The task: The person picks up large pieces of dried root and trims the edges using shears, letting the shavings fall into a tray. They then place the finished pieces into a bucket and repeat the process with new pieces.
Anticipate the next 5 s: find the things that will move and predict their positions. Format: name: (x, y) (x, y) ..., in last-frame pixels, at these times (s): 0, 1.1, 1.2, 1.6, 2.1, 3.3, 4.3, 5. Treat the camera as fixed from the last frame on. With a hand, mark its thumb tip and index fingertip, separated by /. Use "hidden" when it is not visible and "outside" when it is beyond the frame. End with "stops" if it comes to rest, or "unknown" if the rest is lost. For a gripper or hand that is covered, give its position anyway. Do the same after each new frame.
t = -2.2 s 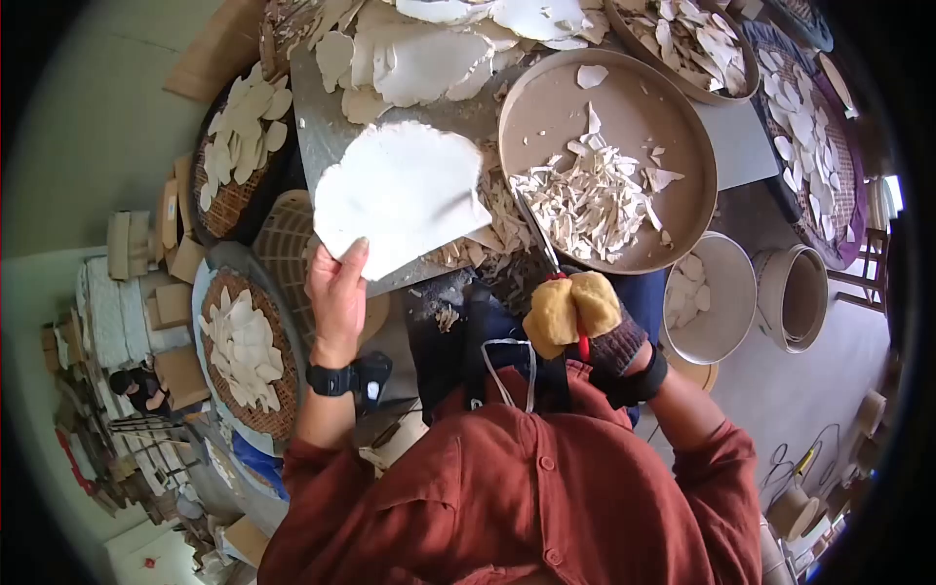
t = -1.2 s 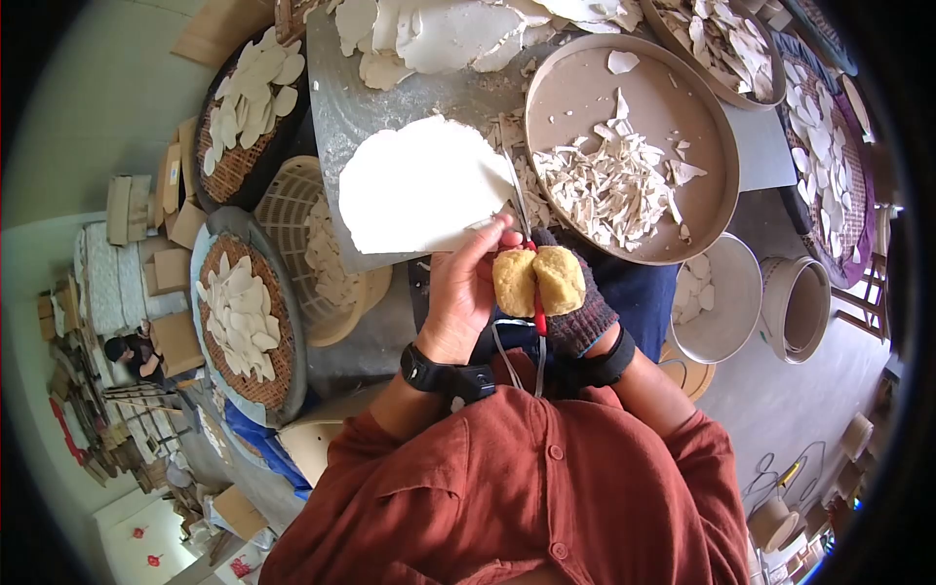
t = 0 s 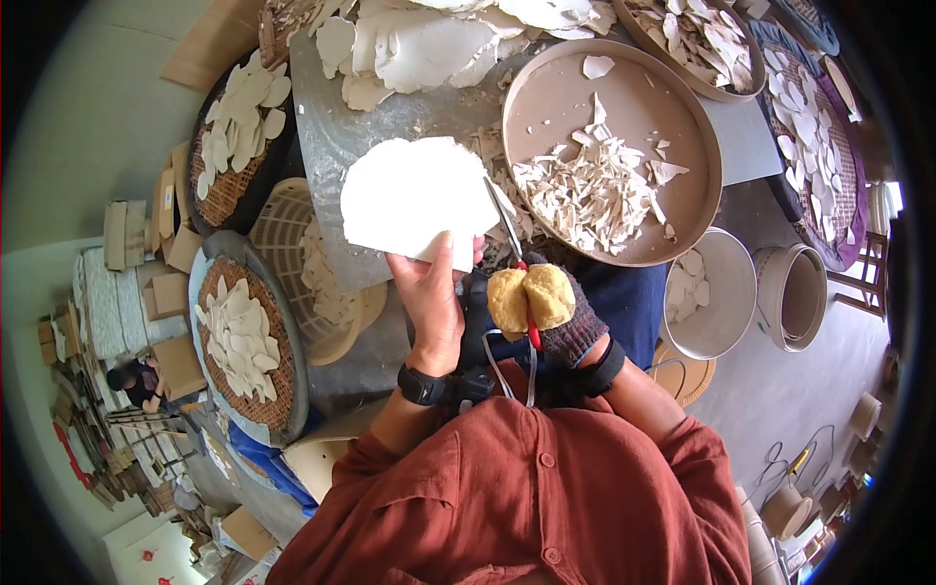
red shears with yellow padded handles: (521, 263) (555, 261) (556, 261) (546, 261) (540, 260) (518, 258) stops
large white dried root slice: (417, 199) (468, 200) (463, 202) (459, 207) (459, 217) (434, 255) (427, 237) (427, 239)
left hand: (449, 234)/(425, 221) (479, 248)/(461, 223) (473, 245)/(455, 224) (450, 244)/(396, 203) (442, 243)/(404, 190) (408, 271)/(397, 209) (393, 257)/(359, 216) (386, 251)/(364, 204)
right hand: (508, 313)/(503, 281) (546, 288)/(534, 280) (558, 275)/(541, 272) (530, 295)/(521, 282) (547, 276)/(530, 269) (508, 320)/(503, 292) (511, 293)/(501, 283) (515, 284)/(505, 282)

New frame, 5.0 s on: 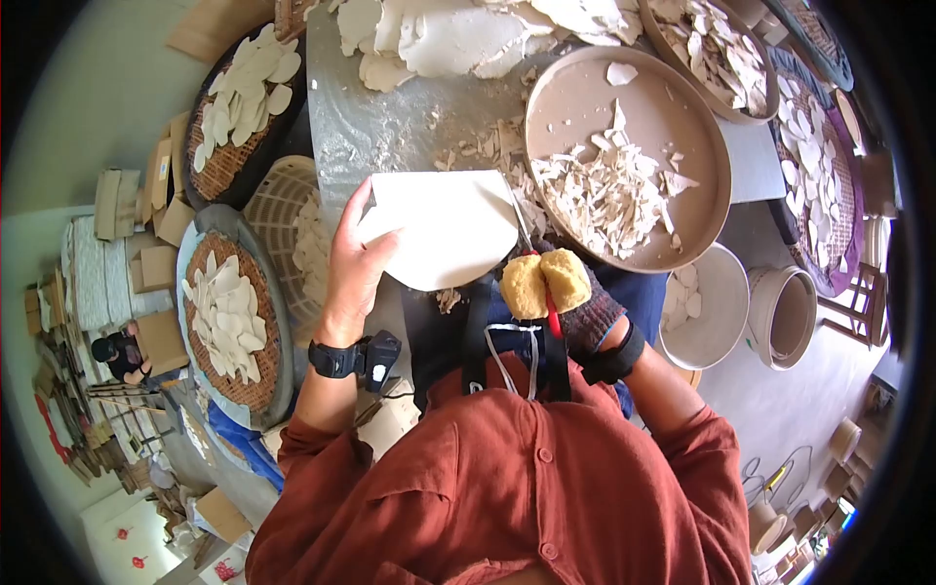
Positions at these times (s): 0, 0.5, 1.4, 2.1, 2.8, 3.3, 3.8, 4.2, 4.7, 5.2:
red shears with yellow padded handles: (532, 252) (518, 280) (515, 291) (515, 299) (515, 272) (516, 283) (504, 314) (524, 277) (517, 265) (512, 272)
large white dried root slice: (443, 227) (347, 206) hidden hidden hidden hidden hidden hidden hidden hidden
large white dried root slice: (455, 41) (455, 41) (402, 142) (386, 169) stops
small root scrap: hidden hidden hidden hidden (470, 215) (453, 221) (452, 223) (466, 207) (478, 216) (470, 215)
left hand: (401, 234)/(379, 185) (306, 199)/(308, 153) (356, 134)/(366, 131) (405, 171)/(400, 164) (466, 216)/(450, 200) (441, 220)/(436, 210) (441, 224)/(447, 208) (457, 223)/(463, 212) (467, 222)/(462, 212) (458, 213)/(459, 206)
right hand: (526, 280)/(515, 276) (517, 335)/(509, 309) (513, 335)/(508, 306) (518, 333)/(515, 307) (500, 324)/(491, 297) (510, 322)/(508, 306) (507, 356)/(504, 317) (508, 323)/(499, 303) (503, 326)/(497, 291) (511, 316)/(500, 297)

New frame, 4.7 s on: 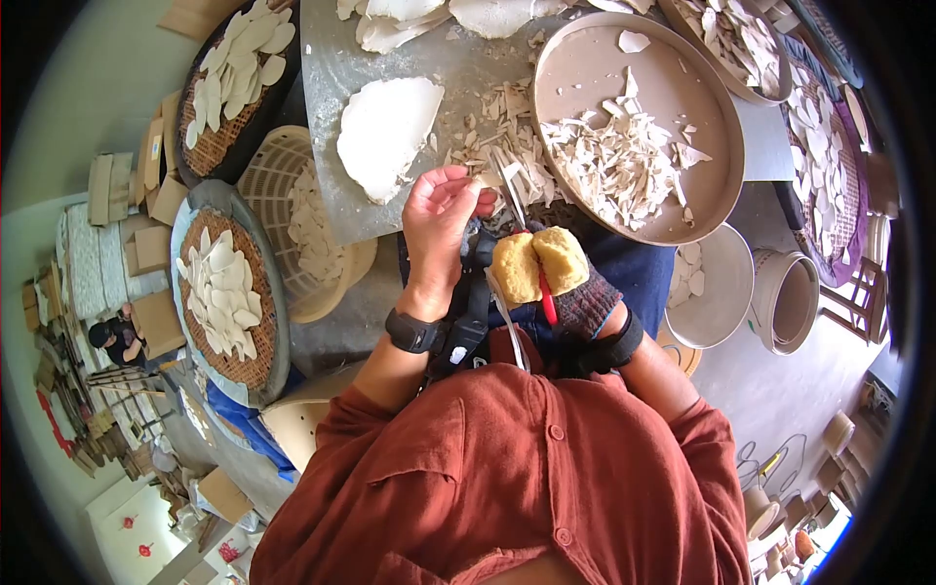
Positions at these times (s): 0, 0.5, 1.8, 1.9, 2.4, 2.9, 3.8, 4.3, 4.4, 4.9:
red shears with yellow padded handles: (525, 233) (518, 240) (524, 232) (525, 230) (531, 234) (542, 223) (546, 249) (527, 237) (531, 235) (531, 246)
large white dried root slice: (386, 132) (386, 132) (404, 120) (421, 126) (437, 134) (457, 127) (375, 126) (424, 186) (429, 189) (441, 186)
left hand: (473, 185)/(467, 174) (463, 175)/(463, 169) (397, 159)/(381, 140) (415, 166)/(389, 142) (424, 167)/(391, 136) (445, 163)/(408, 129) (357, 158)/(359, 137) (392, 174)/(402, 174) (396, 175)/(407, 175) (410, 159)/(421, 156)
right hand: (510, 297)/(503, 259) (517, 287)/(506, 266) (523, 253)/(503, 252) (532, 245)/(512, 244) (518, 280)/(512, 262) (539, 238)/(524, 237) (553, 266)/(540, 257) (551, 250)/(520, 242) (551, 264)/(521, 248) (550, 272)/(529, 259)

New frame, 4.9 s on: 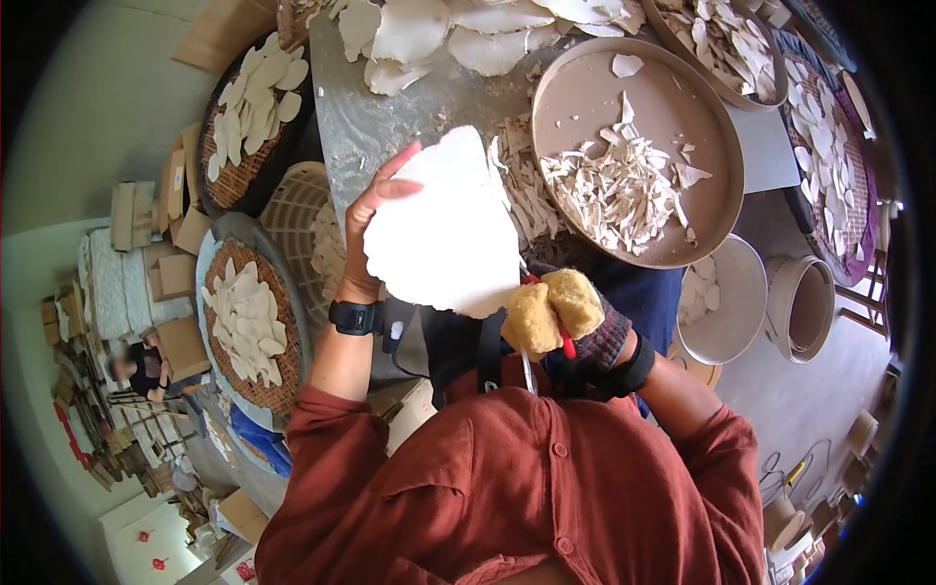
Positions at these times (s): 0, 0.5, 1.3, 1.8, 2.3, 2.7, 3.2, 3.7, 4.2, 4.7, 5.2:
red shears with yellow padded handles: (532, 279) (578, 260) (546, 268) (564, 252) (566, 250) (541, 259) (540, 259) (547, 254) (553, 250) stops
large white dried root slice: (445, 230) (378, 149) (449, 166) (450, 206) (477, 246) (428, 199) (435, 192) (447, 193) (468, 211) (463, 218) (460, 206)
left hand: (416, 205)/(425, 201) (368, 196)/(369, 184) (454, 212)/(436, 192) (440, 252)/(420, 210) (452, 282)/(428, 224) (427, 228)/(426, 209) (449, 216)/(445, 195) (462, 221)/(455, 197) (477, 244)/(468, 214) (467, 249)/(464, 218) (445, 225)/(402, 194)
right hand: (551, 303)/(532, 291) (592, 279)/(567, 273) (535, 311)/(533, 290) (561, 271)/(539, 275) (573, 265)/(555, 257) (534, 295)/(524, 281) (529, 307)/(523, 283) (532, 304)/(529, 274) (540, 290)/(535, 270) (540, 288)/(538, 272) (555, 272)/(536, 268)

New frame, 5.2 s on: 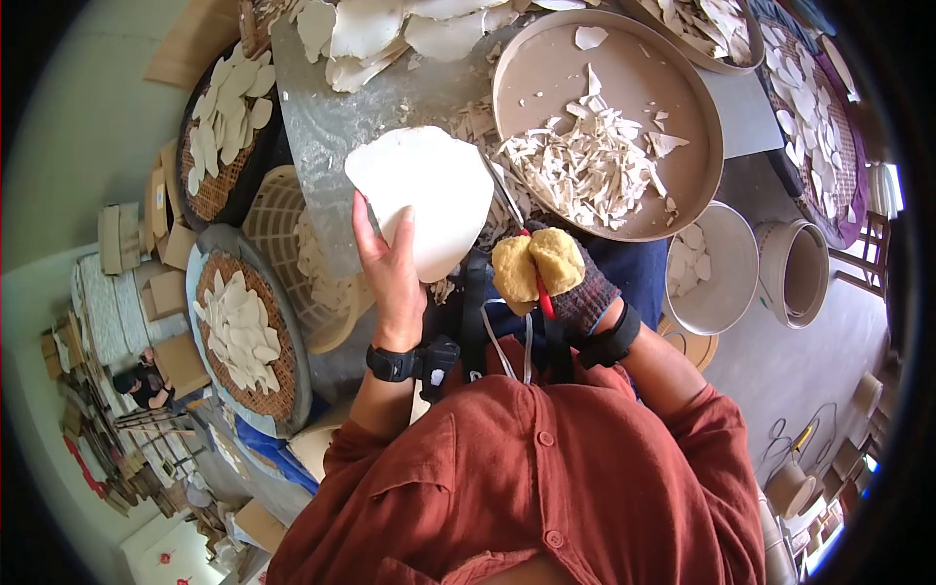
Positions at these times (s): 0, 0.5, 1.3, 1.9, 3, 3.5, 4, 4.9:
red shears with yellow padded handles: (525, 231) (525, 236) (526, 240) (521, 224) (518, 225) (511, 228) (513, 230) (545, 229)
large white dried root slice: (424, 196) (432, 198) (434, 210) (437, 202) (434, 218) (423, 229) (416, 235) (434, 240)
left hand: (409, 216)/(365, 190) (408, 205)/(378, 172) (411, 215)/(388, 174) (435, 237)/(426, 208) (431, 248)/(417, 214) (414, 259)/(407, 223) (403, 258)/(402, 220) (405, 219)/(402, 186)
right hand: (526, 254)/(507, 252) (528, 255)/(507, 260) (531, 272)/(515, 256) (509, 263)/(506, 247) (504, 266)/(495, 251) (503, 266)/(498, 245) (526, 234)/(506, 243) (553, 257)/(535, 238)

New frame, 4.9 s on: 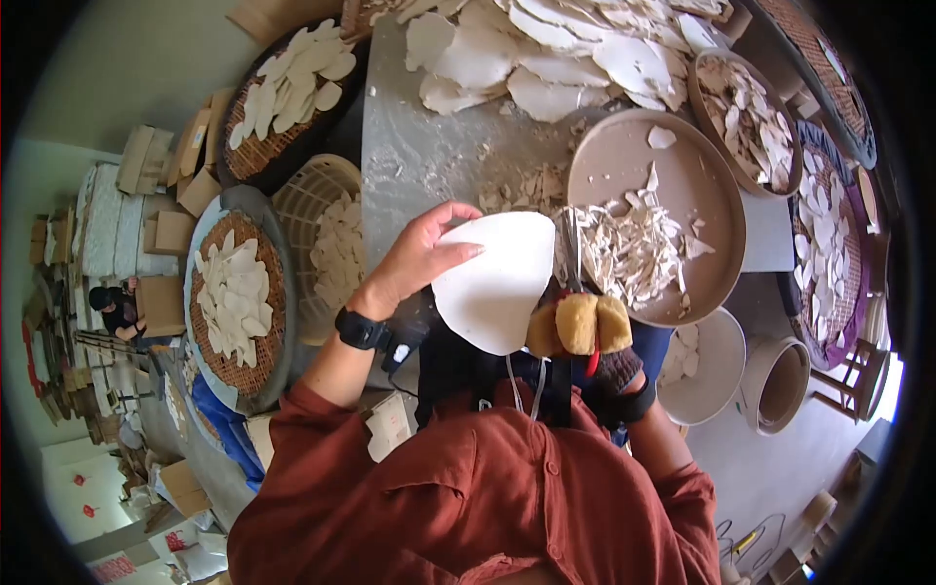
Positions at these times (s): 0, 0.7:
red shears with yellow padded handles: (579, 294) (624, 307)
large white dried root slice: (496, 276) (546, 275)
left hand: (478, 250)/(481, 220) (497, 302)/(497, 271)
right hand: (578, 321)/(568, 300) (580, 333)/(585, 305)

